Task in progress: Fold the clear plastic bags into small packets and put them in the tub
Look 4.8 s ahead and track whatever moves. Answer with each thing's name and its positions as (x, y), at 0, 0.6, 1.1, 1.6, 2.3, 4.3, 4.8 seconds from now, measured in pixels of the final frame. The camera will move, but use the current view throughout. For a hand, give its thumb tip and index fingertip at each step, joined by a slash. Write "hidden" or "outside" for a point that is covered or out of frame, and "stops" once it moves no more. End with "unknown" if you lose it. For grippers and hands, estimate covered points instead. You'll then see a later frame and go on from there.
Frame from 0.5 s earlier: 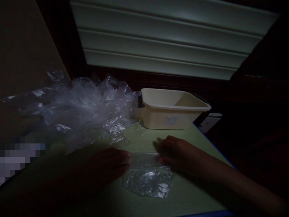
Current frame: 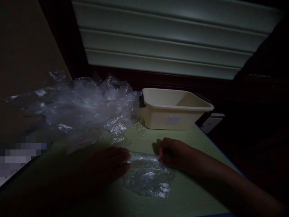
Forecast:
small folded clear plastic bag: (148, 174) (143, 163) (141, 164) (142, 164) (143, 163) (138, 168) (137, 168)
left hand: (120, 165)/(129, 168) (125, 156)/(127, 141) (125, 151)/(124, 158) (125, 160)/(126, 146) (125, 160)/(121, 166) (115, 189)/(133, 180) unknown
right hand: (162, 159)/(161, 158) (159, 150)/(156, 154) (156, 151)/(150, 141) (157, 154)/(155, 154) (157, 154)/(155, 153) (149, 200)/(137, 175) outside/(140, 174)

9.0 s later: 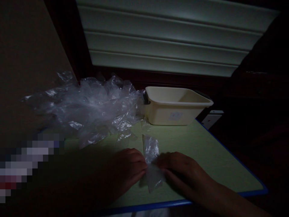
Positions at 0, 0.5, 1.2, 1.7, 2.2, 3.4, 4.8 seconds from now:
left hand: (145, 167)/(147, 174) (145, 168)/(146, 177) (143, 166)/(144, 171) (144, 164)/(144, 165) (147, 167)/(145, 169) unknown
right hand: (164, 171)/(156, 171) (160, 177)/(155, 175) (158, 171)/(158, 178) (155, 167)/(158, 178) (154, 171)/(158, 178) (157, 172)/(154, 177) (159, 170)/(158, 169)

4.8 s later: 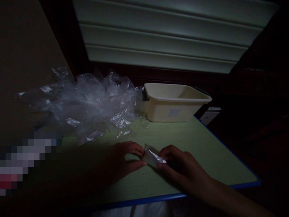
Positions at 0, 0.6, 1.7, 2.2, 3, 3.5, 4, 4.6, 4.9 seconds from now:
small folded clear plastic bag: (153, 157) (152, 159) (147, 166) (147, 167) (148, 166) (149, 166) (148, 164) (141, 147) (137, 146)
left hand: (143, 161)/(144, 157) (142, 160)/(142, 163) (139, 160)/(142, 167) (148, 179)/(147, 176) (146, 177)/(145, 180) (145, 178)/(146, 181) (138, 166)/(139, 171) (135, 152)/(133, 148) (134, 145)/(132, 148)
right hand: (158, 165)/(158, 164) (159, 163)/(156, 161) (158, 170)/(151, 170) (167, 180)/(149, 175) (164, 178)/(153, 183) (171, 174)/(156, 170) (153, 163)/(148, 159) (140, 153)/(140, 144) (137, 145)/(137, 142)

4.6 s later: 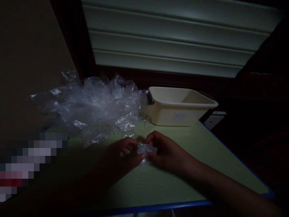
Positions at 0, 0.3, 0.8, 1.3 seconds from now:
small folded clear plastic bag: (146, 152) (143, 150) (142, 147) (142, 140)
left hand: (140, 156)/(138, 152) (139, 150)/(137, 152) (138, 150)/(137, 154) unknown
right hand: (145, 157)/(145, 149) (143, 150)/(143, 146) (147, 141)/(144, 141) (148, 134)/(148, 140)

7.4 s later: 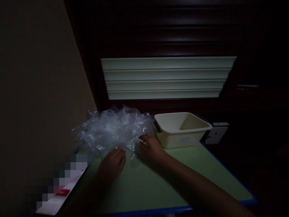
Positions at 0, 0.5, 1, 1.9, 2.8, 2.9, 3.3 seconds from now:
clear glove-shaped plastic bag: hidden (133, 143) (134, 146) (137, 155) (136, 161) (138, 163) (135, 173)
left hand: (128, 156)/(126, 155) (129, 144)/(128, 140) (128, 146)/(126, 139) (117, 135)/(122, 134) (122, 140)/(123, 141) (123, 141)/(124, 142) (126, 147)/(126, 152)
right hand: (138, 144)/(138, 139) (132, 137)/(132, 131) (133, 135)/(133, 129) (148, 122)/(145, 121) (158, 126)/(155, 127) (163, 122)/(156, 123) (139, 157)/(135, 146)

